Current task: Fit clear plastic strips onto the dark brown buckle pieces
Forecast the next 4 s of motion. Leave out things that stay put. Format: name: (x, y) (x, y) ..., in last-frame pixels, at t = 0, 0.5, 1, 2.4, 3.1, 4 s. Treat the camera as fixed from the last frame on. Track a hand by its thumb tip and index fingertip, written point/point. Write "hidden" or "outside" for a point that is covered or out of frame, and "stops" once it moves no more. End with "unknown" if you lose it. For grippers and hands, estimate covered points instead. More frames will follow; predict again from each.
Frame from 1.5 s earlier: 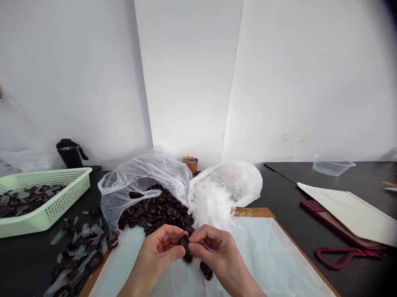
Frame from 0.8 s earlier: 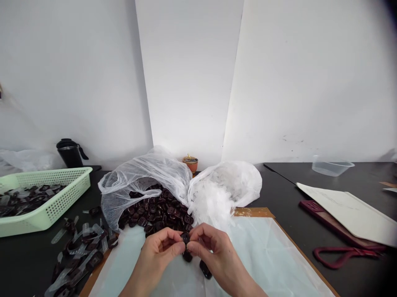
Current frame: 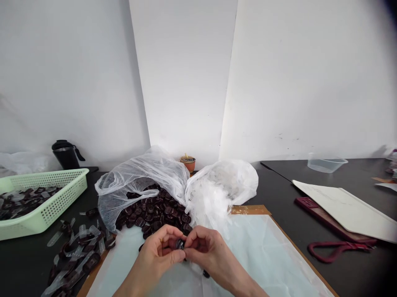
left hand: (185, 252)/(185, 240) (185, 247)/(186, 240) (182, 243)/(183, 238) (189, 252)/(188, 241) (185, 251)/(189, 240) (179, 236)/(171, 239)
right hand: (184, 251)/(187, 251) (185, 243)/(192, 245) (191, 231)/(193, 237) (186, 241)/(192, 237) (186, 242)/(190, 234) (186, 254)/(181, 244)

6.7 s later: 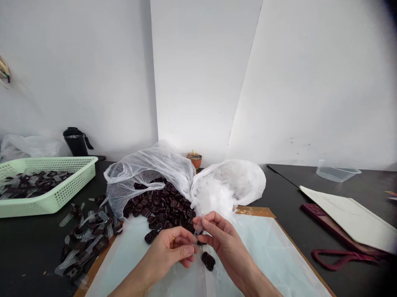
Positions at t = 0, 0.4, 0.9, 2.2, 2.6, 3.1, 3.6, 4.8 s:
dark brown buckle piece: hidden hidden (164, 243) (185, 239) (186, 240) (188, 239) (186, 241) (186, 232)
clear plastic strip: (197, 232) (194, 234) (199, 235) (188, 237) (188, 237) (189, 236) hidden hidden
left hand: (196, 246)/(197, 241) (188, 239)/(188, 242) (168, 254)/(175, 237) (188, 231)/(186, 229) (188, 231)/(186, 237) (190, 231)/(186, 239) (188, 230)/(184, 241) (188, 233)/(192, 230)
right hand: (204, 217)/(204, 225) (203, 219)/(205, 227) (196, 225)/(200, 231) (192, 238)/(183, 244) (194, 238)/(187, 242) (195, 242)/(189, 241) (189, 244)/(185, 237) (195, 227)/(195, 232)

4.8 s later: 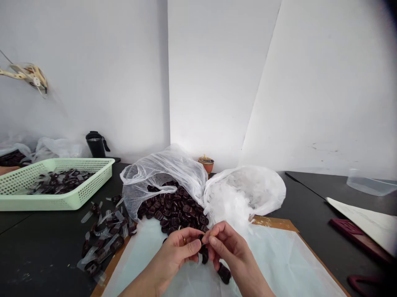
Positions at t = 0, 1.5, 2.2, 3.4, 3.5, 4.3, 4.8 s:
dark brown buckle piece: (202, 239) (206, 242) (207, 246) (205, 244) (187, 229) hidden hidden
clear plastic strip: hidden hidden hidden (194, 237) (179, 221) hidden hidden
left hand: (204, 240)/(207, 238) (209, 249)/(210, 239) (205, 244)/(209, 238) (188, 225)/(184, 226) (171, 213)/(167, 214) (200, 242)/(204, 246) (200, 250)/(208, 246)
right hand: (211, 235)/(211, 240) (209, 240)/(208, 241) (207, 241)/(215, 239) (209, 251)/(205, 237) (217, 236)/(215, 232) (235, 256)/(223, 250) (247, 267)/(226, 254)

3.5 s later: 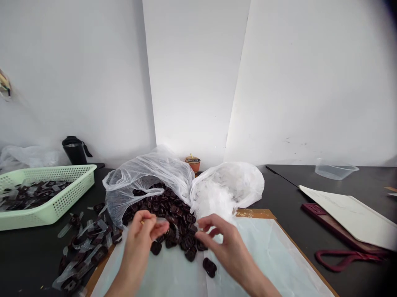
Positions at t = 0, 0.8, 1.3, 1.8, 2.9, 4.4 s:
dark brown buckle piece: hidden hidden (184, 244) (184, 239) (166, 234) (173, 239)
clear plastic strip: hidden hidden hidden hidden (194, 240) (185, 241)
left hand: (155, 216)/(151, 217) (185, 241)/(189, 244) (186, 249)/(194, 243) (186, 242)/(184, 239) (177, 227)/(176, 236) (185, 232)/(186, 232)
right hand: (200, 233)/(198, 229) (220, 249)/(209, 246) (230, 258)/(211, 248) (218, 239)/(213, 243) (197, 237)/(198, 235) (185, 247)/(187, 243)

